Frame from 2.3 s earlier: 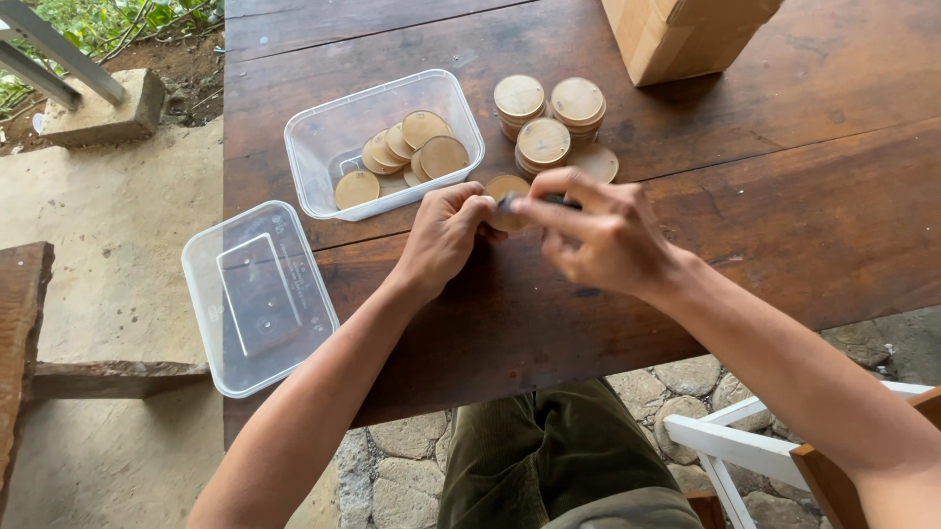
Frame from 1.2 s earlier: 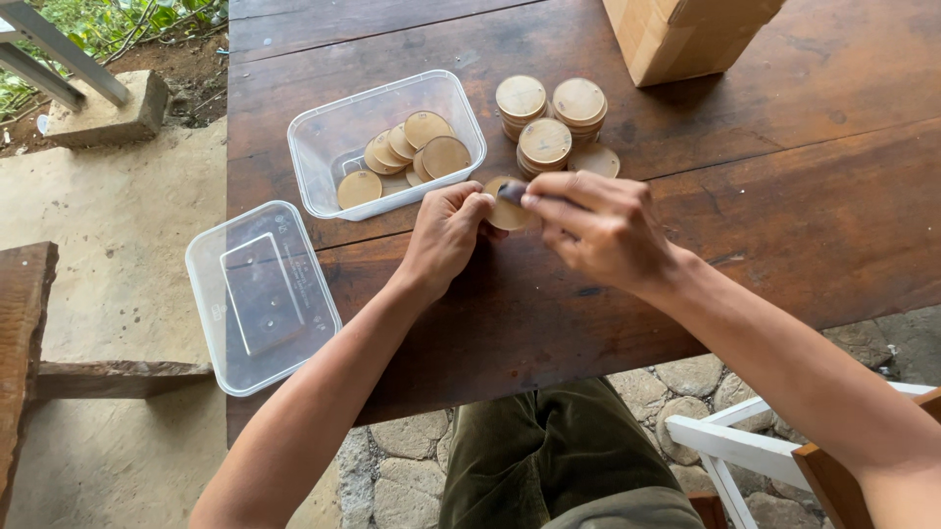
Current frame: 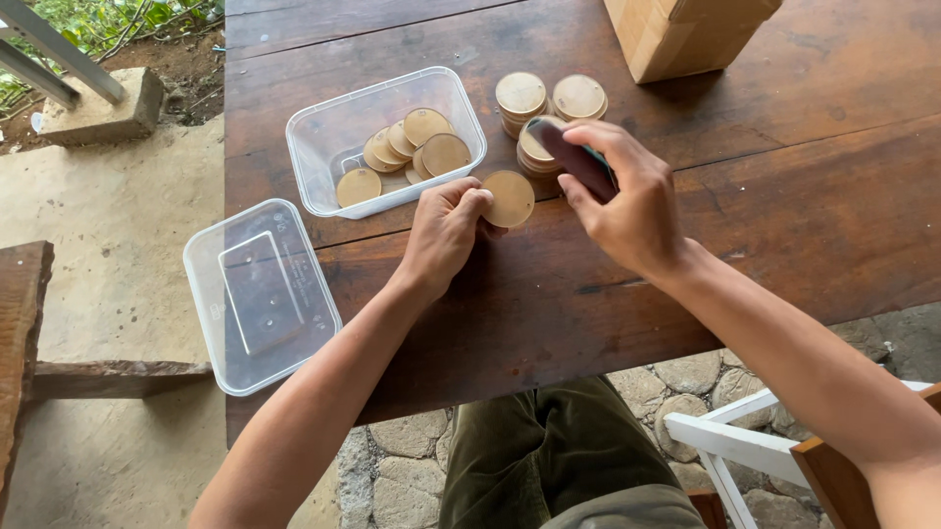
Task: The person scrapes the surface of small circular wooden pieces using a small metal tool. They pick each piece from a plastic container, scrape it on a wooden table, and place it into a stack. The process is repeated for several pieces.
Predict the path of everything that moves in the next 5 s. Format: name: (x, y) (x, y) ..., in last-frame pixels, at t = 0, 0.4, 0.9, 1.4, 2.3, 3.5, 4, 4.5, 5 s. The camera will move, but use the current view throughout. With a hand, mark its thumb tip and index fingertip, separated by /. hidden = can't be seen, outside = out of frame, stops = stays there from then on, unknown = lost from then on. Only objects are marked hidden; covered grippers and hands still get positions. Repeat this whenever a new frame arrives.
dark maroon scraping tool: (573, 159) (540, 200) (545, 196) (544, 192) (535, 205) (533, 223) (546, 219) (542, 230) (543, 199)
left hand: (490, 195)/(498, 218) (492, 197)/(502, 219) (494, 194)/(504, 218) (509, 194)/(520, 212) (518, 208)/(524, 226) (508, 205)/(519, 225) (516, 201)/(525, 225) (518, 204)/(525, 228) (501, 199)/(512, 222)
right hand: (561, 172)/(563, 136) (538, 201)/(527, 190) (538, 196)/(526, 191) (534, 191)/(543, 186) (525, 200)/(525, 194) (526, 219)/(533, 214) (539, 189)/(557, 196) (533, 206)/(551, 207) (533, 194)/(540, 186)

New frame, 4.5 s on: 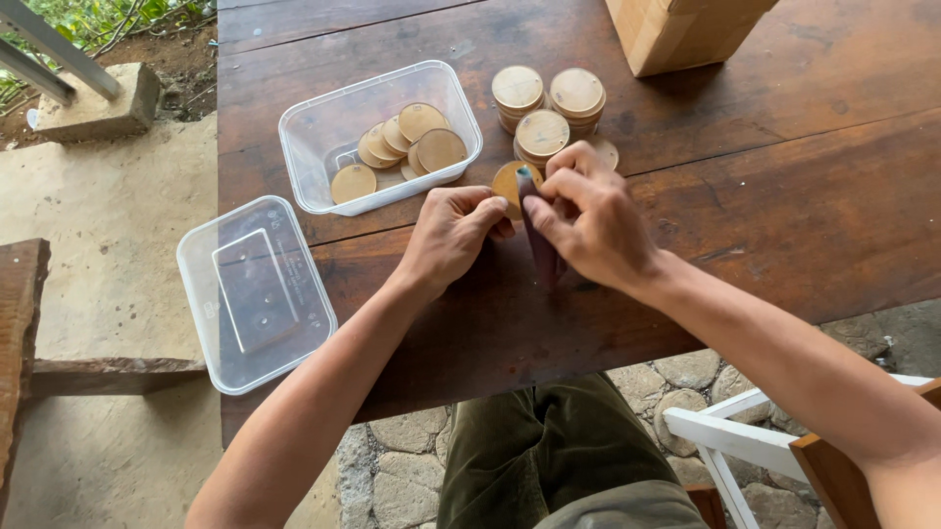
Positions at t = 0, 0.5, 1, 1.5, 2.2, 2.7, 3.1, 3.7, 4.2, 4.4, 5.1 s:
dark maroon scraping tool: (538, 228) (539, 196) (543, 198) (533, 211) (538, 209) (547, 199) (540, 215) (558, 191) (543, 217) (550, 199) (539, 190)
left hand: (514, 201)/(521, 225) (497, 196)/(508, 219) (488, 191)/(501, 212) (499, 199)/(508, 224) (500, 203)/(509, 227) (489, 190)/(502, 214) stops
right hand: (529, 203)/(547, 204) (529, 191)/(536, 182) (535, 192)/(523, 185) (521, 206)/(511, 201) (526, 199)/(516, 194) (540, 195)/(528, 190) (529, 212)/(515, 205) (544, 185)/(536, 177) (532, 213)/(520, 205) (540, 196)/(532, 188) (540, 191)/(516, 176)

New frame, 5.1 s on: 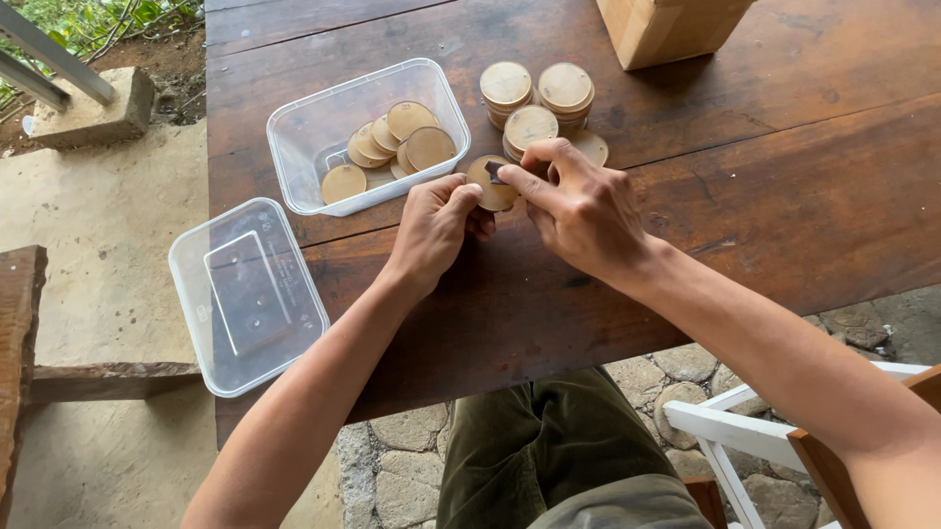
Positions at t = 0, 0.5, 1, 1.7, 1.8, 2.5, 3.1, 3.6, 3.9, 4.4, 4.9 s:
dark maroon scraping tool: (529, 185) (532, 171) (520, 200) (522, 203) (532, 185) (524, 213) (525, 190) (520, 195) (528, 199) (525, 204) (560, 147)
right hand: (531, 187)/(506, 172) (542, 190)/(512, 161) (533, 213)/(499, 189) (535, 199)/(508, 186) (540, 186)/(513, 178) (538, 205)/(501, 202) (533, 192)/(501, 180) (534, 196)/(500, 179) (540, 195)/(497, 187) (537, 202)/(497, 196) (513, 219)/(546, 106)

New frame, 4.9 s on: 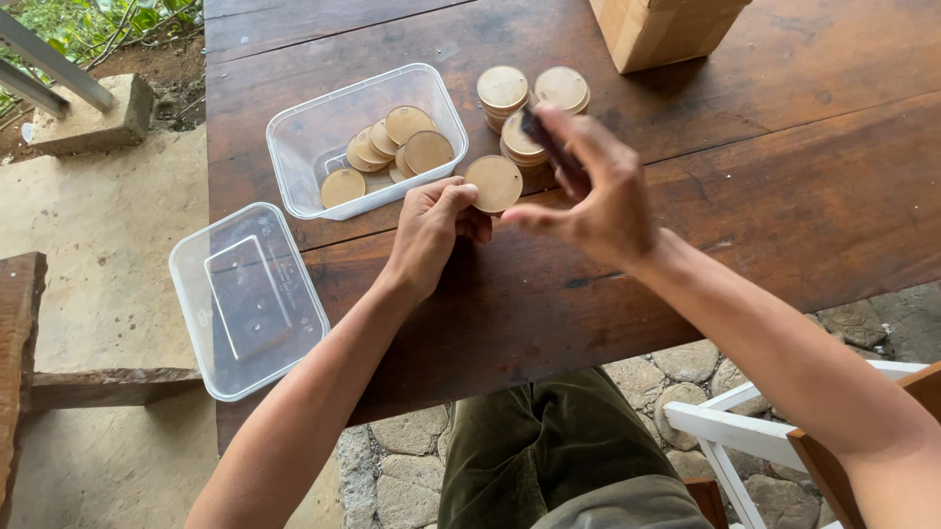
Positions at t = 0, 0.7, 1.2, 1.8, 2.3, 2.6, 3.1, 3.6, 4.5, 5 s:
round wooden disc: (493, 184) (596, 124) (578, 151) stops
round wooden disc: (343, 188) (343, 188) (343, 188) (342, 187) (341, 185) (317, 142) (510, 203) (514, 207) (490, 205) (493, 193)
dark maroon scraping tool: (556, 150) (629, 104) (604, 129) (592, 137) (592, 137) (601, 127) (548, 179) (544, 173) (531, 214) (523, 185)
left hand: (473, 189)/(484, 218) (492, 204)/(509, 221) (326, 148)/(313, 139) (363, 189)/(331, 179) (351, 172)/(319, 174) (309, 127)/(287, 127) (494, 194)/(488, 195) (493, 205)/(503, 227) (475, 207)/(479, 228) (479, 203)/(485, 218)
right hand: (509, 222)/(541, 110) (585, 156)/(621, 68) (573, 185)/(586, 101) (559, 192)/(576, 112) (560, 189)/(577, 110) (562, 175)/(590, 99) (529, 202)/(527, 195) (528, 185)/(525, 174) (516, 220)/(503, 207) (536, 191)/(533, 180)

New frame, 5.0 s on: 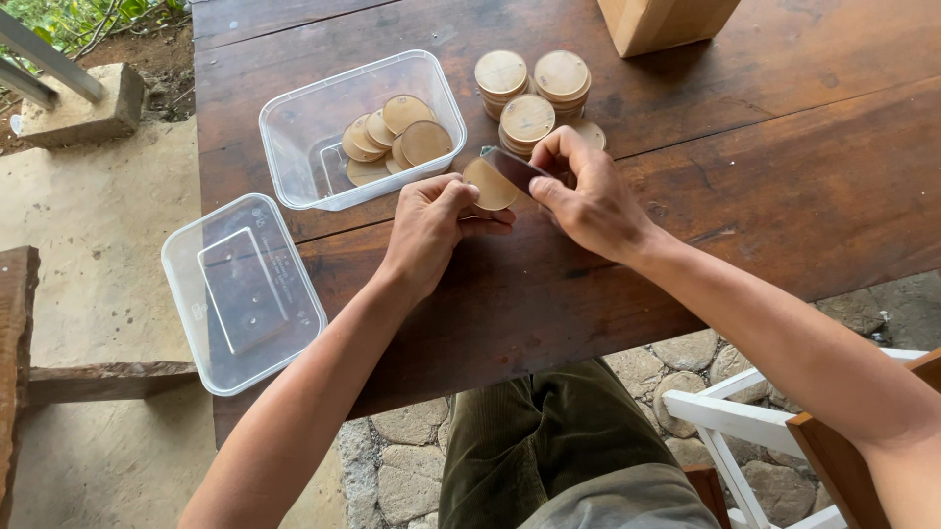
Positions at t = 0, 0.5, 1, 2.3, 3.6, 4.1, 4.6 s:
dark maroon scraping tool: (522, 173) (564, 144) (525, 146) (518, 196) (517, 209) (518, 190) (512, 186)
right hand: (535, 180)/(532, 168) (567, 125)/(566, 116) (552, 168)/(568, 152) (525, 195)/(497, 183) (528, 208)/(491, 194) (529, 192)/(490, 174) (524, 184)/(486, 166)

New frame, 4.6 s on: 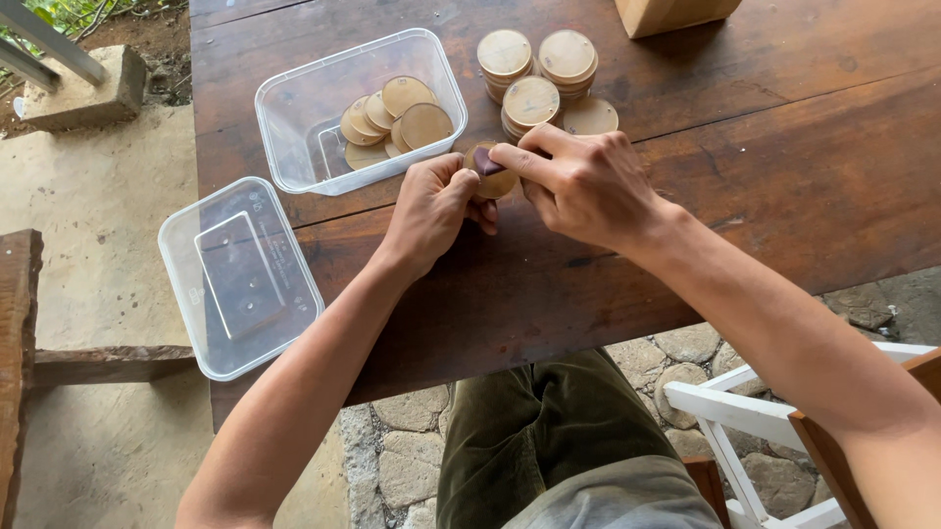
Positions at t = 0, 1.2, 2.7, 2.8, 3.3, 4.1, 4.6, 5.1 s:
round wooden disc: (490, 169) (484, 169) (495, 173) (494, 172) (493, 172) (496, 194) (491, 177) (487, 167)
dark maroon scraping tool: (515, 170) (525, 174) (520, 157) (519, 157) (526, 160) (525, 178) (529, 178) (520, 195)
left hand: (475, 177)/(487, 193) (469, 174)/(483, 186) (479, 177)/(486, 202) (479, 177)/(486, 200) (477, 178)/(483, 200) (483, 189)/(479, 212) (476, 181)/(480, 198) (472, 172)/(476, 190)
right hand: (528, 169)/(488, 149) (538, 168)/(503, 174) (517, 148)/(490, 123) (518, 152)/(493, 111) (515, 168)/(499, 140) (520, 185)/(497, 174) (525, 187)/(501, 175) (515, 202)/(493, 192)

